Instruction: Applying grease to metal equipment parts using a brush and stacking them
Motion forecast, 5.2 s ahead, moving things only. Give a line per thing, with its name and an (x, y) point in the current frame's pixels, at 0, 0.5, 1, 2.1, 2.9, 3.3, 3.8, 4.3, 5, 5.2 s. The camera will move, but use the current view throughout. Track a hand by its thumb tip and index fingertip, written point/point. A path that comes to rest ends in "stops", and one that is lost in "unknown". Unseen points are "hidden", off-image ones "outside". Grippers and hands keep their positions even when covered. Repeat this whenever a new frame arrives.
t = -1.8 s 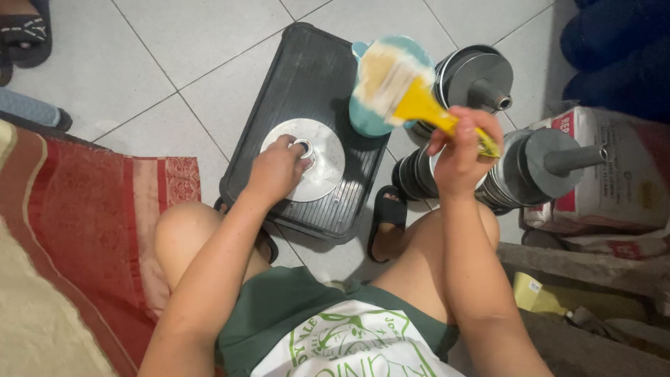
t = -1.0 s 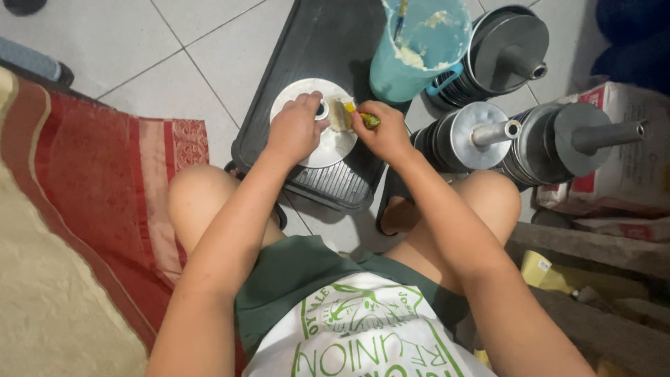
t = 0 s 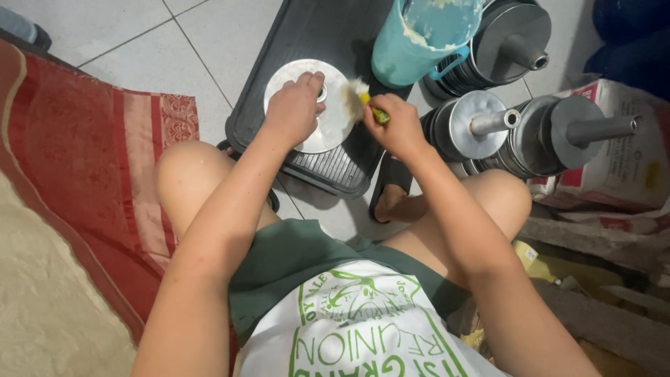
yellow-handled paintbrush: (364, 102) (372, 101) (378, 109) (579, 103) (449, 91) (387, 101) (386, 122) (402, 105) (403, 108) (379, 118)
silver metal disc with center tube: (310, 104) (313, 113) (319, 122) (327, 123) (330, 122) (334, 125) (334, 124) (334, 125) (344, 126) (343, 131)
teal plastic pitcher: (423, 37) (423, 37) (423, 37) (373, 21) (348, 28) stops
left hand: (321, 109)/(319, 78) (316, 117)/(325, 91) (310, 133)/(335, 102) outside (340, 125)/(335, 99) (349, 129)/(343, 94) (347, 128)/(337, 99) (347, 128)/(341, 103) (364, 137)/(344, 87) (360, 133)/(343, 119)
right hand: (364, 109)/(367, 107) (371, 110)/(373, 107) (383, 117)/(384, 115) (639, 111)/(614, 114) (477, 82)/(480, 86) (390, 122)/(392, 110) (393, 125)/(395, 121) (402, 120)/(399, 119) (412, 112)/(411, 112) (384, 119)/(385, 119)

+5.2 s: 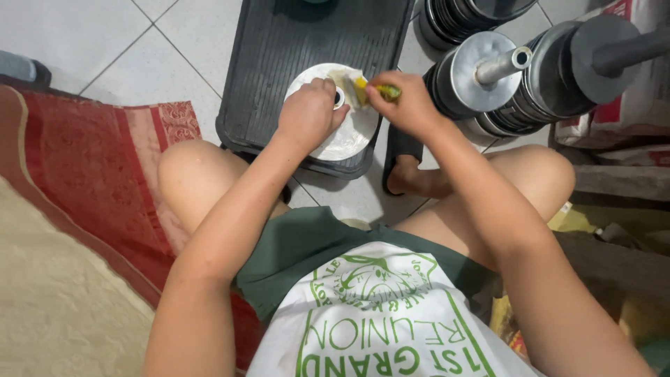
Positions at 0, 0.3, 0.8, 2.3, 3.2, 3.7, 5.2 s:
yellow-handled paintbrush: (362, 89) (366, 101) (377, 93) (380, 70) (364, 104) (381, 127) (440, 78)
left hand: (348, 109)/(327, 97) (345, 112)/(329, 92) (343, 106)/(332, 82) (337, 109)/(334, 85) (336, 114)/(339, 86) (337, 115)/(336, 86) (346, 116)/(337, 104)
right hand: (367, 90)/(369, 89) (368, 103)/(369, 100) (380, 94)/(384, 95) (387, 76)/(388, 73) (365, 106)/(367, 102) (385, 138)/(387, 135) (473, 82)/(464, 76)

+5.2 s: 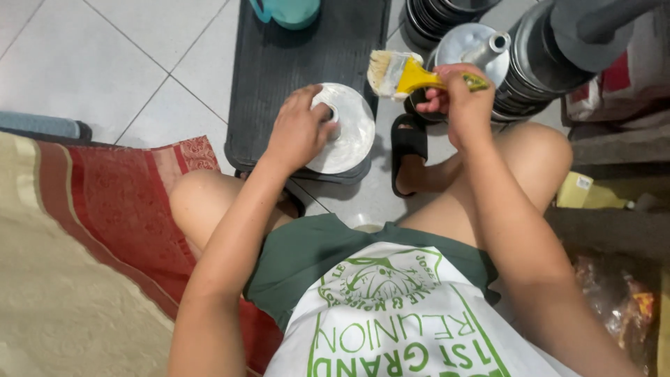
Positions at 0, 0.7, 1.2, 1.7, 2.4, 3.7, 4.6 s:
yellow-handled paintbrush: (415, 76) (369, 127) (386, 109) (333, 162) (474, 40) (378, 100) (465, 41)
silver metal disc with center tube: (329, 126) (323, 122) (325, 120) (332, 120) (328, 85) (325, 91) (336, 102)
left hand: (334, 126)/(324, 116) (334, 123)/(318, 119) (327, 120)/(321, 119) (341, 119)/(326, 117) (283, 74)/(271, 75) (323, 134)/(313, 136) (310, 122)/(289, 123)
right hand: (447, 74)/(437, 71) (376, 127)/(374, 132) (407, 103)/(402, 100) (339, 163)/(336, 160) (533, 50)/(515, 45) (392, 125)/(394, 111) (545, 40)/(524, 41)

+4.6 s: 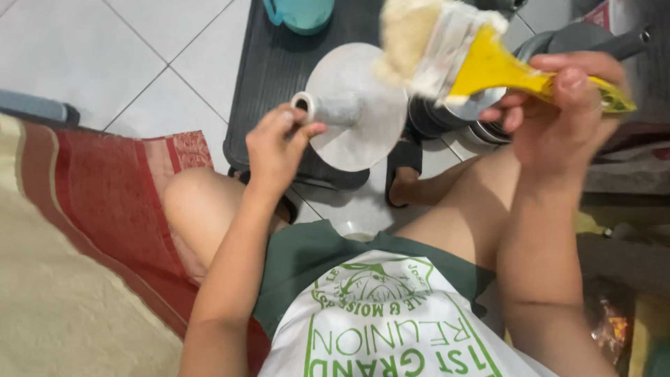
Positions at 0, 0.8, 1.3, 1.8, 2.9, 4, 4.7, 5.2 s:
yellow-handled paintbrush: (487, 63) (371, 131) (350, 138) (379, 121) (375, 124) (375, 100) (352, 104) (358, 98)
silver metal disc with center tube: (350, 108) (314, 128) (320, 126) (323, 127) (326, 110) (320, 112) (335, 117) (324, 128)
left hand: (321, 126)/(301, 125) (306, 125)/(301, 126) (326, 128)/(315, 125) (312, 121)/(318, 121) (319, 108)/(325, 103) (313, 103)/(317, 100) (332, 104)/(321, 107) (337, 112)/(334, 114)
right hand: (563, 70)/(541, 69) (391, 131)/(387, 126) (363, 140)/(356, 136) (404, 118)/(400, 118) (392, 119)/(388, 121) (404, 107)/(399, 107) (360, 135)/(365, 117) (373, 120)/(373, 110)

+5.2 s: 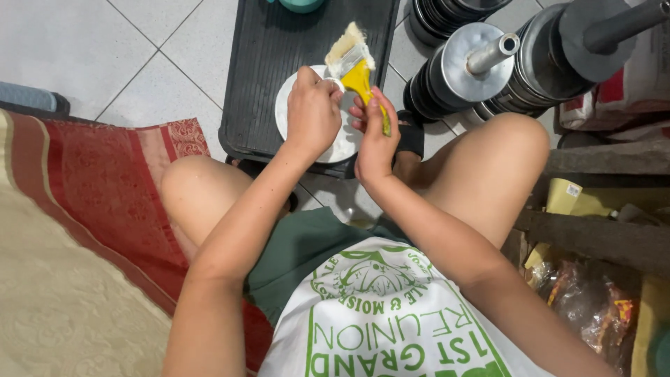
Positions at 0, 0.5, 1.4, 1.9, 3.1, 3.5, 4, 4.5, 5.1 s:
yellow-handled paintbrush: (358, 78) (393, 54) (376, 87) (400, 75) (382, 93) (380, 90) (388, 98) (391, 78) (624, 18)
silver metal disc with center tube: (323, 111) (341, 106) (329, 101) (324, 101) (320, 102) (319, 82) (318, 101) (319, 102) (318, 87)
left hand: (337, 93)/(334, 96) (353, 113)/(345, 106) (311, 98)/(322, 94) (311, 94)/(315, 99) (310, 100)/(316, 102) (307, 91)/(317, 88) (329, 94)/(318, 91) (312, 95)/(315, 100) (301, 67)/(300, 69)
right hand: (375, 102)/(375, 90) (421, 77)/(413, 71) (411, 78)/(405, 79) (446, 69)/(433, 74) (419, 87)/(409, 88) (423, 91)/(414, 87) (421, 89)/(413, 91) (437, 75)/(421, 79) outside/(659, 57)

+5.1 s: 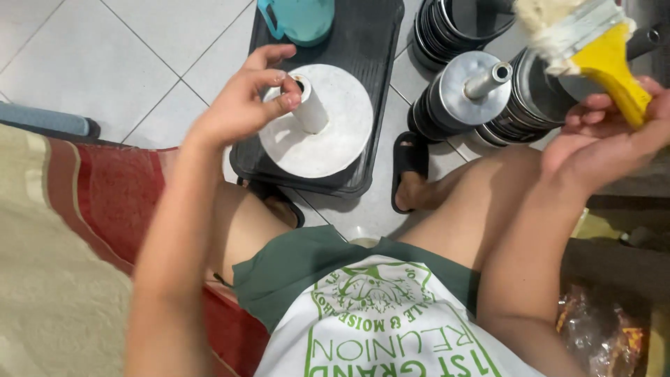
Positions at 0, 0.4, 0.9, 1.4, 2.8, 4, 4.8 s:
yellow-handled paintbrush: (599, 54) (593, 56) (411, 127) (359, 122) hidden (370, 123) (382, 97)
silver metal disc with center tube: (314, 117) (320, 119) (295, 114) (313, 132) (312, 127) (322, 123) (322, 121)
left hand: (299, 100)/(298, 101) (258, 40)/(268, 60) (261, 98)/(284, 109) (312, 122)/(308, 122) (314, 126)/(316, 128) (318, 117)/(320, 115) (315, 116)/(314, 117)
right hand: (662, 100)/(636, 90) (657, 103)/(630, 95) (455, 125)/(448, 126) (373, 111)/(371, 111) unknown

